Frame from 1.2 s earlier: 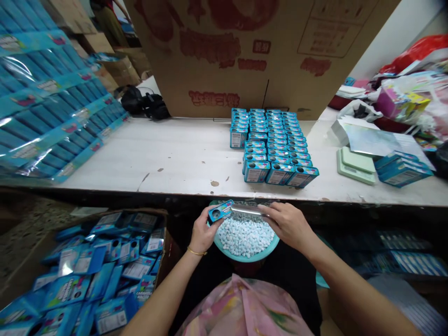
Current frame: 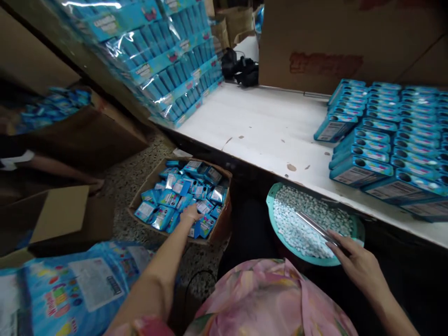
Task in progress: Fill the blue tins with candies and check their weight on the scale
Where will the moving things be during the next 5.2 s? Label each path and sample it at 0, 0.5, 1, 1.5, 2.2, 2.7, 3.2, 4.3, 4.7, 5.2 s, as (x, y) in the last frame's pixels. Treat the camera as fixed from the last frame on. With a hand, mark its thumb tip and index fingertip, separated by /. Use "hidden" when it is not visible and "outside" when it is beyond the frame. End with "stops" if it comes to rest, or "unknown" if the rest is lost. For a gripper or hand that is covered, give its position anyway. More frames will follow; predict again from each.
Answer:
metal scoop: (315, 227) (322, 237) (350, 246) (322, 226) (335, 218) (339, 219) (349, 218) (335, 218) (334, 216) (346, 221)
blue candy tin: (204, 207) (225, 220) (253, 235) (249, 240) (301, 206) (303, 209) (299, 205) stops
right hand: (331, 246)/(328, 232) (333, 255)/(331, 242) (369, 260)/(361, 249) (322, 230)/(318, 223) (357, 234)/(347, 220) (359, 228)/(352, 226) (376, 237)/(365, 229) (358, 233)/(348, 219) (358, 228)/(351, 227) (367, 234)/(355, 226)

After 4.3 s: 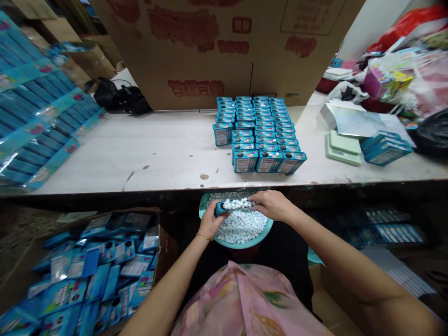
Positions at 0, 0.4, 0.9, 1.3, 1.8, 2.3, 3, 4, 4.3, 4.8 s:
metal scoop: (240, 204) (235, 204) (243, 203) (259, 212) (244, 208) (239, 205) (246, 211) (237, 204) (250, 200) (244, 202)
left hand: (228, 213)/(223, 202) (228, 214)/(223, 203) (226, 214)/(222, 203) (222, 213)/(216, 203) (218, 214)/(212, 203) (228, 214)/(223, 204) (229, 211)/(223, 203) (228, 215)/(223, 205) (226, 216)/(219, 206) (224, 215)/(217, 205)
right hand: (254, 207)/(249, 200) (249, 205)/(249, 205) (255, 206)/(251, 203) (268, 214)/(264, 211) (257, 214)/(252, 207) (251, 206)/(248, 204) (251, 217)/(247, 212) (249, 208)/(248, 207) (263, 204)/(257, 198) (256, 205)/(249, 199)

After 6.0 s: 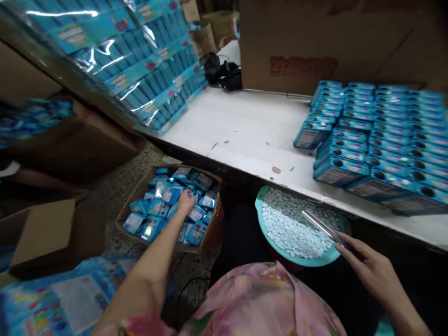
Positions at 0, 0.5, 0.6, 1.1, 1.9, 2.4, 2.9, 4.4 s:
metal scoop: (322, 228) (309, 233) (316, 237) (328, 235) (320, 219) (317, 217) (326, 207) (299, 222)
blue candy tin: hidden (194, 225) (192, 217) (279, 215) (282, 209) (284, 212) (288, 210) (261, 206)
left hand: (198, 193)/(194, 188) (199, 221)/(194, 215) (197, 219)/(193, 211) (279, 213)/(271, 204) (283, 216)/(278, 202) (288, 219)/(286, 206) (291, 218)/(285, 204) (262, 208)/(254, 198)
right hand: (338, 248)/(335, 233) (323, 252)/(322, 240) (325, 254)/(325, 242) (341, 246)/(335, 237) (336, 233)/(329, 220) (336, 228)/(332, 227) (338, 224)/(331, 217) (314, 239)/(308, 225)

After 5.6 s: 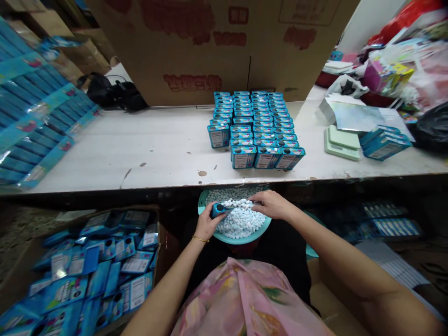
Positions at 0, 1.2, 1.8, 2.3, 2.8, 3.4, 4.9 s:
metal scoop: (240, 203) (240, 206) (234, 205) (251, 212) (243, 203) (236, 205) (242, 202)
blue candy tin: (220, 209) (212, 210) (222, 208) (221, 213) (210, 210) (221, 209) (218, 208)
left hand: (225, 214)/(220, 204) (213, 211)/(207, 203) (225, 214)/(221, 203) (221, 210)/(217, 203) (211, 213)/(205, 204) (225, 214)/(221, 204) (220, 214)/(215, 204)

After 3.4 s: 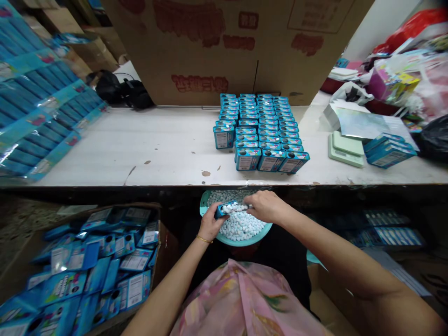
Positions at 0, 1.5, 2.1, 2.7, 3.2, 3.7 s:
metal scoop: (239, 206) (244, 204) (242, 208) (261, 209) (250, 215) (240, 218)
blue candy tin: (223, 210) (220, 209) (224, 210) (213, 194) (224, 143) (224, 143)
left hand: (227, 215)/(223, 205) (223, 215)/(217, 205) (226, 216)/(223, 205) (213, 200)/(209, 189) (209, 149)/(199, 137) (114, 259)/(100, 256)
right hand: (249, 210)/(247, 206) (256, 211)/(250, 203) (254, 211)/(250, 208) (271, 214)/(265, 208) (262, 219)/(256, 214) (246, 225)/(247, 219)

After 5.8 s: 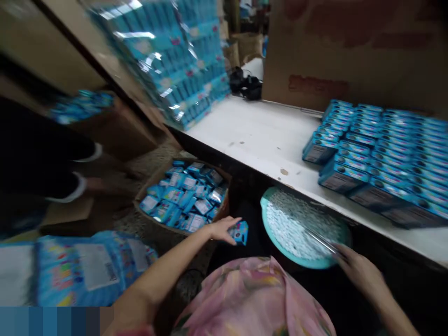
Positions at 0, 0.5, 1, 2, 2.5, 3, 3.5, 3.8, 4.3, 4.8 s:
metal scoop: (322, 243) hidden hidden (317, 215) (324, 220) (305, 230) (316, 215) (316, 214) (315, 235) (308, 220)
blue candy tin: (239, 232) (234, 224) (272, 214) (289, 212) (289, 206) (292, 214) (288, 207) (290, 209) (284, 209) (279, 201)
left hand: (235, 242)/(243, 220) (239, 233)/(239, 218) (272, 225)/(270, 210) (292, 220)/(297, 207) (290, 214)/(290, 201) (295, 215)/(290, 208) (290, 215)/(292, 202) (291, 216)/(296, 204) (288, 212)/(284, 205) (281, 209)/(278, 196)

